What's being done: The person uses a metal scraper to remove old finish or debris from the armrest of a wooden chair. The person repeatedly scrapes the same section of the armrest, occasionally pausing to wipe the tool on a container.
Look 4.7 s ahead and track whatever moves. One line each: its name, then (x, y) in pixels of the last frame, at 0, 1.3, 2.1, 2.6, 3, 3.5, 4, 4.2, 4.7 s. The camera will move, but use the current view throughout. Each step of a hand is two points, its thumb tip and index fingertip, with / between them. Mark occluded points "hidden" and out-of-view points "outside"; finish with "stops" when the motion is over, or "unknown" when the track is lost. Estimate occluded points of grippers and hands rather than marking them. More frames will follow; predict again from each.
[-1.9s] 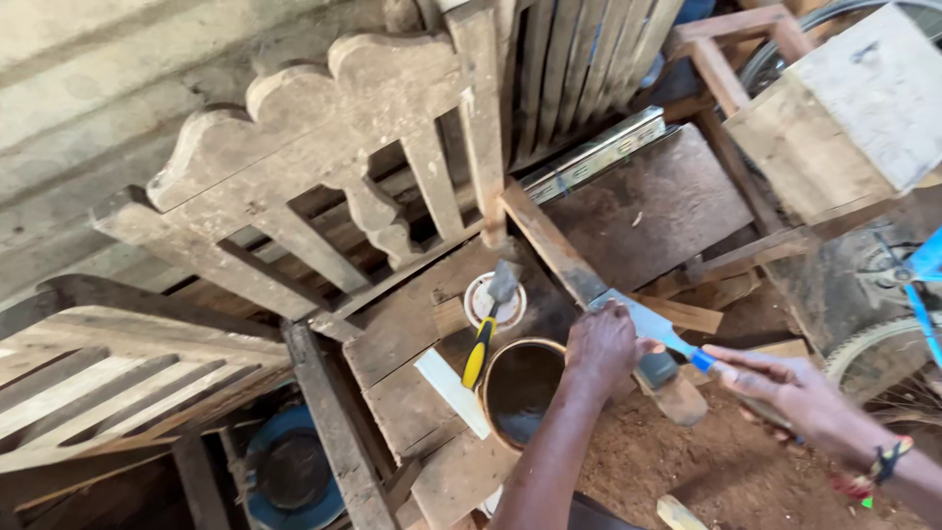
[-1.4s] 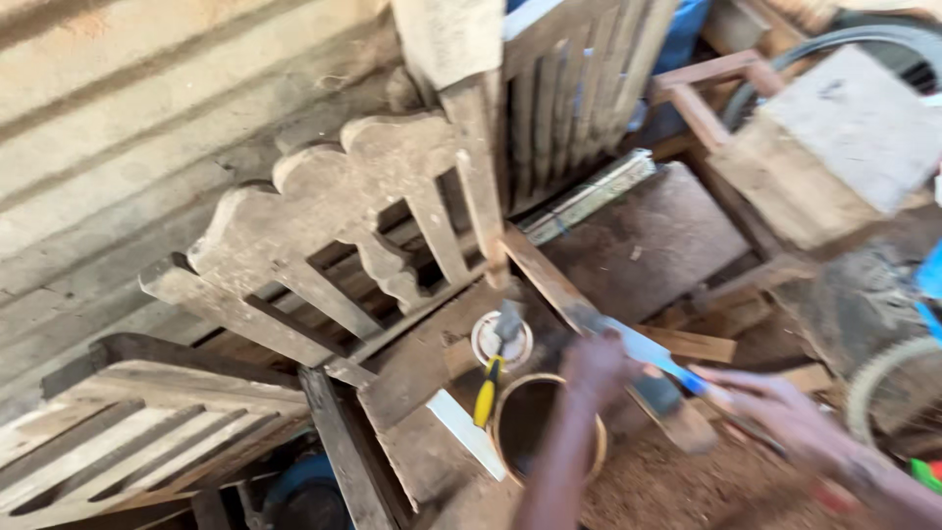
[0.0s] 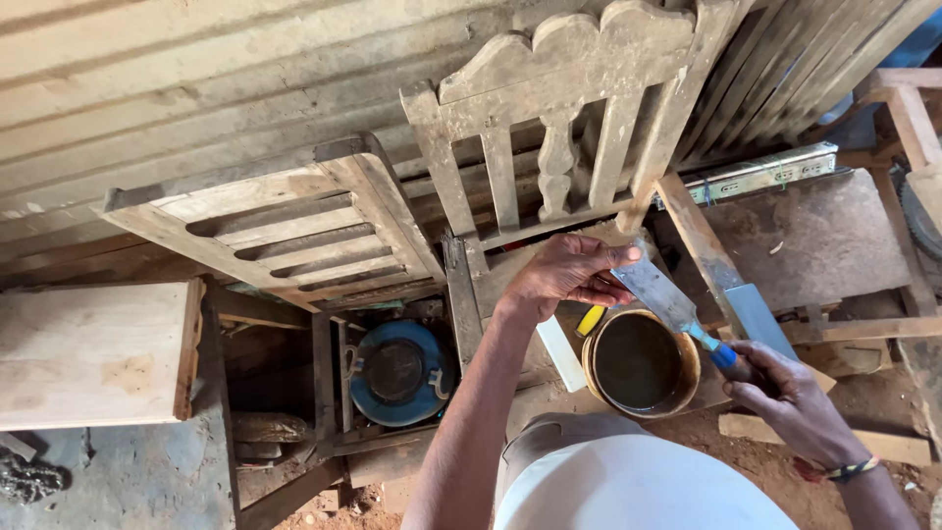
wide chisel with blue collar and dark wooden handle: (715, 349) (731, 356) (750, 372) (750, 380) (756, 377) (743, 376) (737, 374) (741, 378) (757, 411)
left hand: (630, 255)/(624, 270) (658, 252)/(682, 267) (740, 278)/(746, 279) (762, 312)/(771, 294) (763, 311)/(777, 289) (793, 311)/(767, 300) (765, 284)/(756, 293) (759, 282)/(757, 295) (614, 322)/(611, 330)
right hand: (725, 387)/(725, 349) (744, 399)/(732, 355) (758, 379)/(726, 366) (769, 379)/(737, 356) (768, 375)/(727, 363) (761, 376)/(728, 369) (746, 377)/(707, 377) (751, 379)/(712, 374) (763, 392)/(730, 397)

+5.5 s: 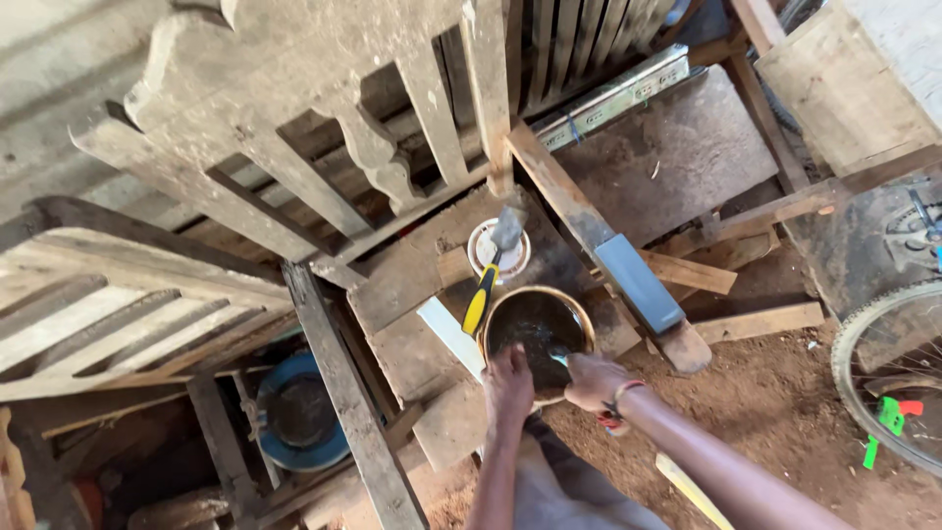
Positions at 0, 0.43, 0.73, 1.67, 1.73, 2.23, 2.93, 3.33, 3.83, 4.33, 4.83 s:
wide chisel with blue collar and dark wooden handle: (565, 362) (656, 436) (770, 464) (769, 377) (766, 378) (755, 370) (770, 380) (707, 307) (715, 304) (724, 304) (756, 323)
left hand: (520, 349)/(521, 352) (587, 357)/(566, 349) (661, 342)/(657, 356) (724, 365)/(701, 316) (724, 362)/(698, 311) (708, 343)/(678, 295) (720, 361)/(688, 315) (679, 294)/(648, 256) (675, 285)/(646, 251) (686, 292)/(657, 262) (709, 309)/(678, 272)
right hand: (579, 387)/(576, 376) (669, 469)/(643, 398) (781, 522)/(771, 447) (794, 432)/(796, 387) (799, 427)/(789, 382) (800, 401)/(781, 373) (804, 404)/(779, 379) (756, 331)/(740, 315) (761, 332)/(744, 314) (776, 342)/(761, 323) (797, 361)/(783, 336)

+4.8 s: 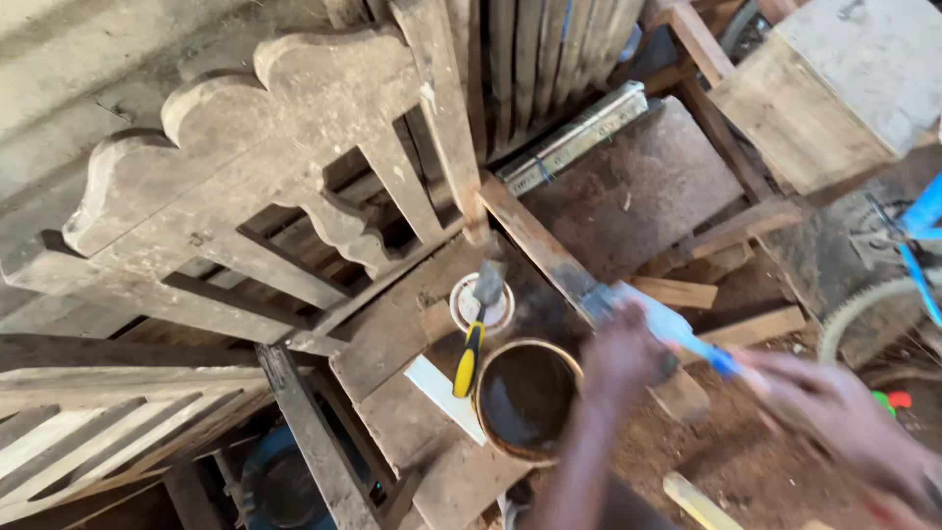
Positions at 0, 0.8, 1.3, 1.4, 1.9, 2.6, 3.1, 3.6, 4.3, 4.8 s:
wide chisel with blue collar and dark wooden handle: (717, 358) (697, 370) (666, 344) (714, 392) (680, 357) (778, 449) (722, 395) (676, 346) (740, 405) (726, 380)
left hand: (672, 347)/(638, 311) (667, 369)/(632, 334) (634, 343)/(611, 319) (673, 383)/(651, 363) (645, 355)/(612, 322) (709, 404)/(669, 359) (676, 393)/(659, 372) (648, 350)/(612, 320) (689, 384)/(659, 351) (670, 370)/(660, 350)
right hand: (759, 395)/(743, 368) (733, 395)/(714, 369) (716, 378)/(699, 355) (756, 418)/(728, 386) (729, 392)/(704, 360) (764, 423)/(738, 392) (763, 425)/(739, 398) (730, 381)/(711, 357) (757, 398)/(732, 368) (769, 409)/(746, 381)

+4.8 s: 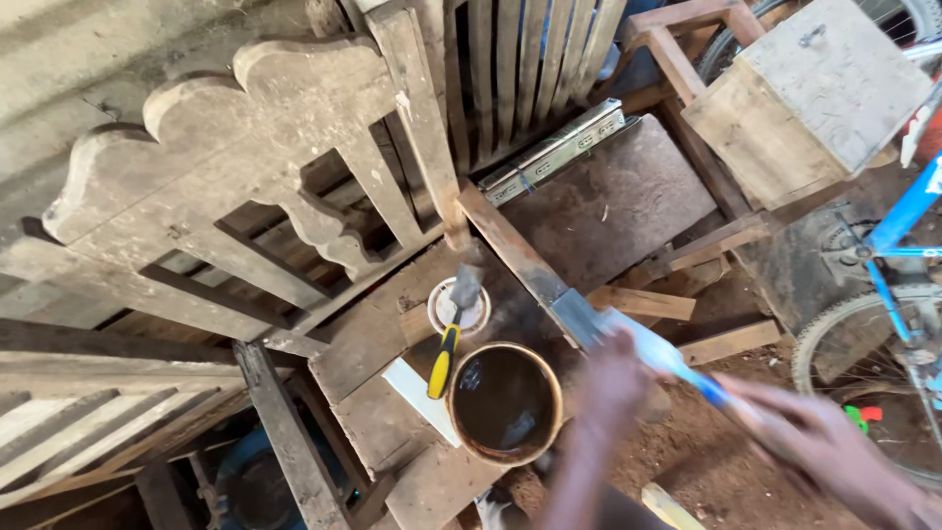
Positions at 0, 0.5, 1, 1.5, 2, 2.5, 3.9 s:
wide chisel with blue collar and dark wooden handle: (708, 387) (684, 354) (673, 342) (675, 334) (730, 382) (764, 433) (660, 342)
left hand: (654, 376)/(645, 356) (651, 347)/(624, 320) (635, 333)/(597, 298) (635, 336)/(616, 318) (678, 369)/(644, 336) (712, 404)/(664, 354) (626, 332)/(587, 299)
right hand: (747, 417)/(727, 389) (731, 384)/(712, 362) (717, 366)/(701, 349) (710, 358)/(694, 341) (753, 392)/(729, 367) (791, 454)/(771, 423) (709, 365)/(693, 349)

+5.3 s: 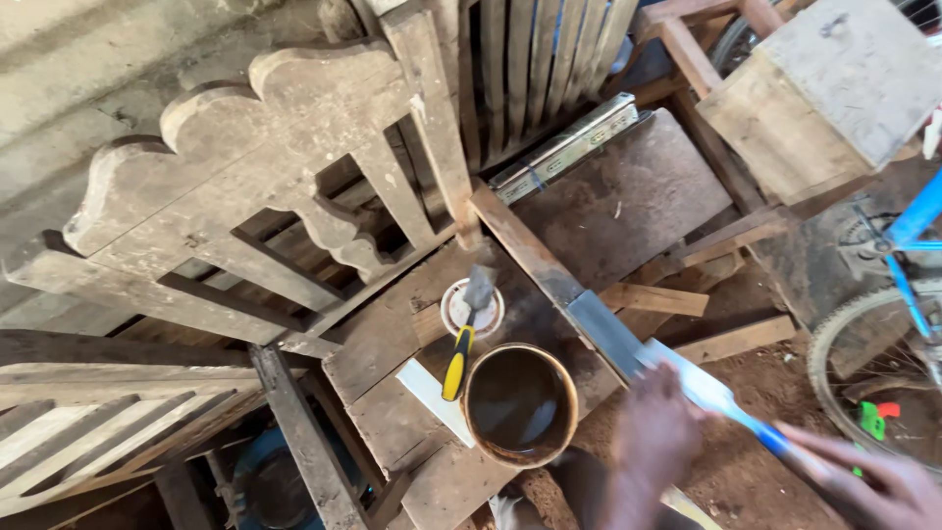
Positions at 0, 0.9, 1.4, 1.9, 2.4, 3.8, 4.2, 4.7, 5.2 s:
wide chisel with blue collar and dark wooden handle: (767, 436) (660, 343) (699, 386) (753, 471) (740, 477) (660, 367) (749, 479) (756, 481) (698, 431)
left hand: (712, 411)/(672, 370) (627, 333)/(591, 306) (650, 378)/(613, 339) (699, 446)/(669, 419) (689, 443)/(645, 404) (623, 365)/(586, 331) (689, 447)/(644, 399) (672, 434)/(658, 407) (636, 420)/(628, 398)
right hand: (792, 447)/(755, 406) (706, 372)/(692, 354) (732, 422)/(713, 391) (744, 451)/(721, 421) (716, 454)/(694, 421) (706, 401)/(689, 380) (723, 433)/(703, 408) (777, 490)/(745, 448) (722, 449)/(702, 420)

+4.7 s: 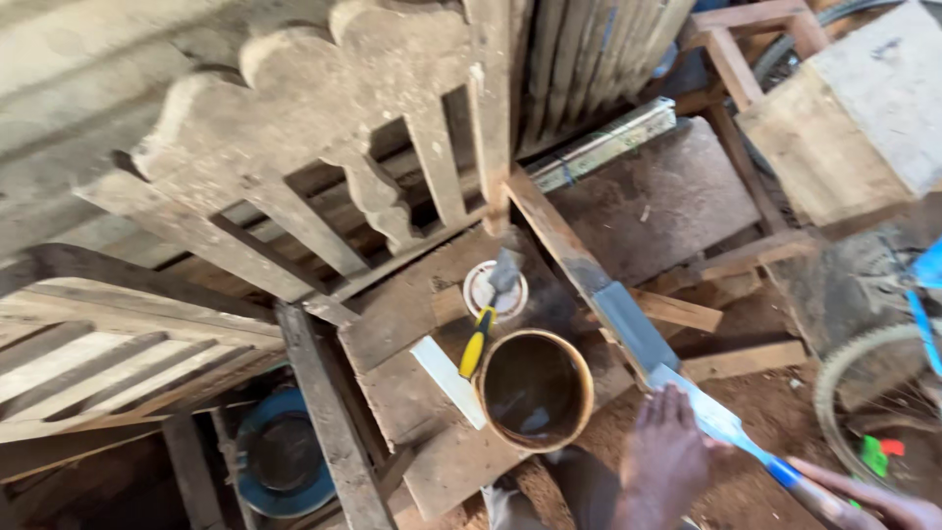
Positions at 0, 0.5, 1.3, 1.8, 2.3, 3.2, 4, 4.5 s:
wide chisel with blue collar and dark wooden handle: (777, 468) (721, 418) (738, 423) (775, 476) (760, 442) (700, 340) (726, 392) (703, 352)
left hand: (693, 420)/(680, 394) (657, 405)/(649, 383) (680, 387)/(640, 338) (714, 439)/(668, 385) (687, 427)/(678, 399) (659, 338)/(614, 302) (669, 393)/(653, 354) (668, 352)/(631, 317)
right hand: (801, 477)/(771, 435) (747, 434)/(727, 407) (773, 436)/(746, 401) (793, 469)/(767, 431) (791, 458)/(770, 433) (747, 373)/(725, 351) (774, 427)/(754, 402) (756, 384)/(734, 361)

